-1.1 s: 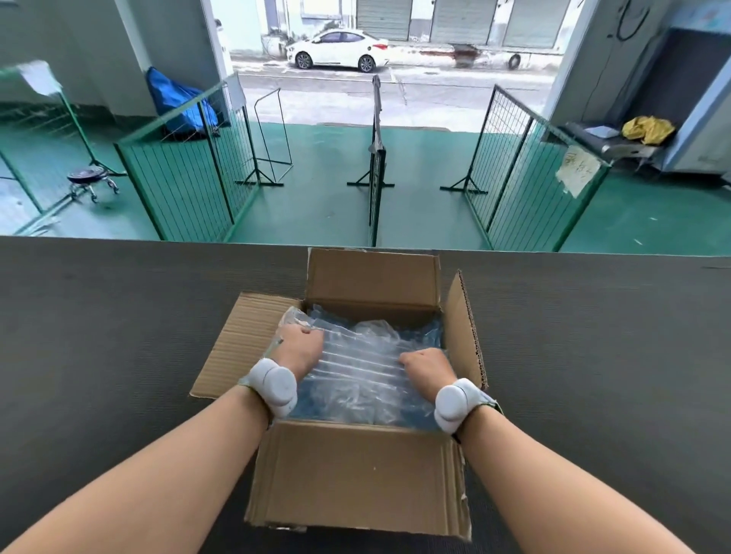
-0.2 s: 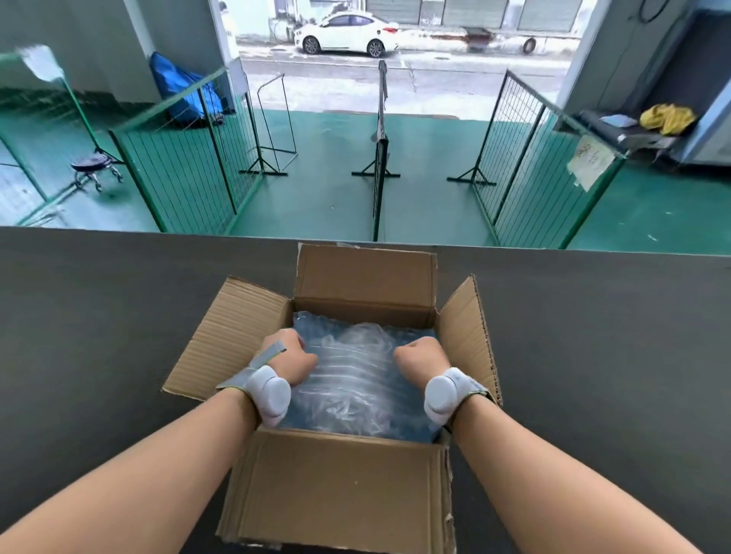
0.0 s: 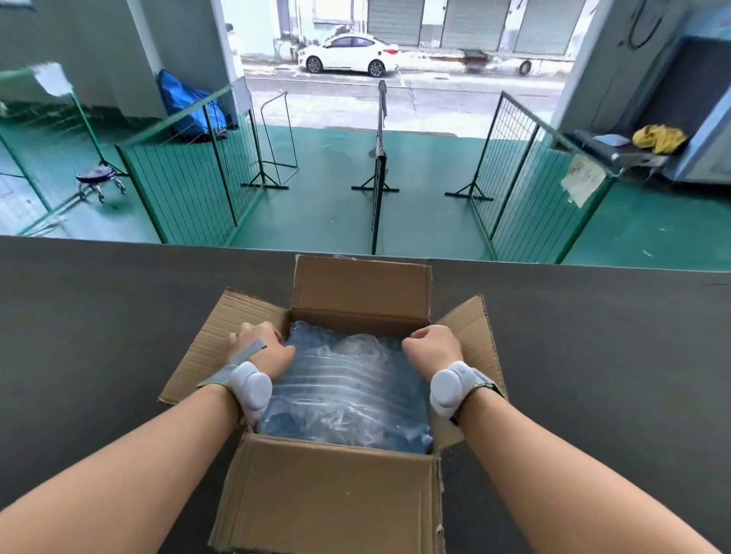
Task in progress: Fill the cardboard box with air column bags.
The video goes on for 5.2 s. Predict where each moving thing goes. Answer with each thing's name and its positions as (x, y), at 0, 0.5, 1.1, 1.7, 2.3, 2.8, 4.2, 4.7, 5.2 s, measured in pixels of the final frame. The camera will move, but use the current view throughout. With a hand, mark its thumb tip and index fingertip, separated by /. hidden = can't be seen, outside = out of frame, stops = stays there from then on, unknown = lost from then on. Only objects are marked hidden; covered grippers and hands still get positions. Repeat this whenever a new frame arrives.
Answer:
brown cardboard box: (346, 397) (347, 398) (347, 417) (336, 412) (379, 419) (357, 414) (378, 408) (379, 404) (375, 401)
clear air column bag: (348, 385) (348, 385) (348, 406) (338, 402) (377, 410) (361, 405) (377, 394) (382, 393) (367, 386)
left hand: (291, 348)/(279, 344) (324, 364)/(270, 354) (311, 388)/(282, 408) (305, 380)/(276, 400) (332, 397)/(307, 413) (317, 396)/(293, 410) (344, 379)/(305, 375) (338, 387)/(293, 372) (426, 374)/(429, 375)
right hand: (411, 348)/(408, 356) (390, 372)/(434, 364) (384, 414)/(412, 409) (375, 397)/(410, 403) (409, 402)/(440, 410) (397, 407)/(429, 400) (415, 393)/(462, 375) (420, 394)/(471, 384) (498, 382)/(540, 383)

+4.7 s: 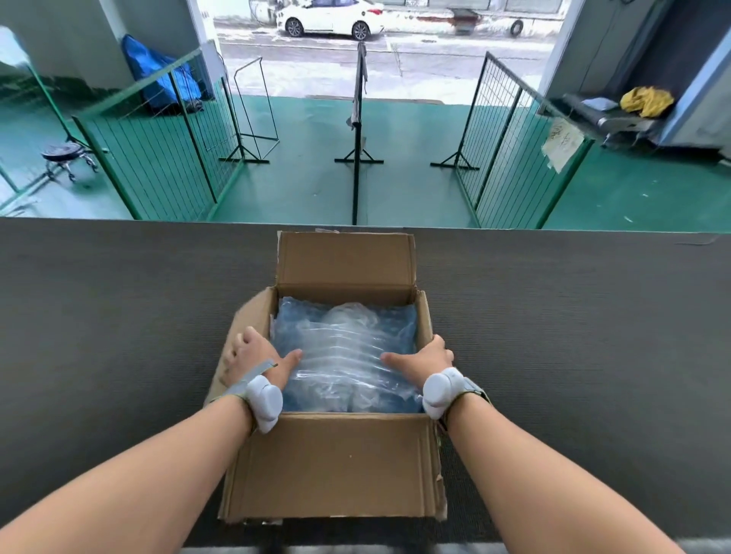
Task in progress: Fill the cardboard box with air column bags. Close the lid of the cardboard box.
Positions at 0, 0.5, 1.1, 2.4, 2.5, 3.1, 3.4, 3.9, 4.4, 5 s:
left hand: (299, 354)/(255, 341) (383, 337)/(387, 337) (346, 327)/(352, 328) (311, 293)/(304, 318) (313, 289)/(309, 314) (327, 293)/(317, 317) (308, 300)/(312, 313) (327, 328)/(313, 348) (336, 302)/(313, 329) (318, 343)/(307, 335)
right hand: (379, 356)/(432, 346) (453, 342)/(495, 342) (413, 282)/(406, 318) (371, 294)/(377, 276) (379, 290)/(392, 265) (407, 242)/(406, 276) (398, 308)/(396, 313) (403, 356)/(438, 379) (441, 308)/(433, 352) (390, 317)/(385, 338)

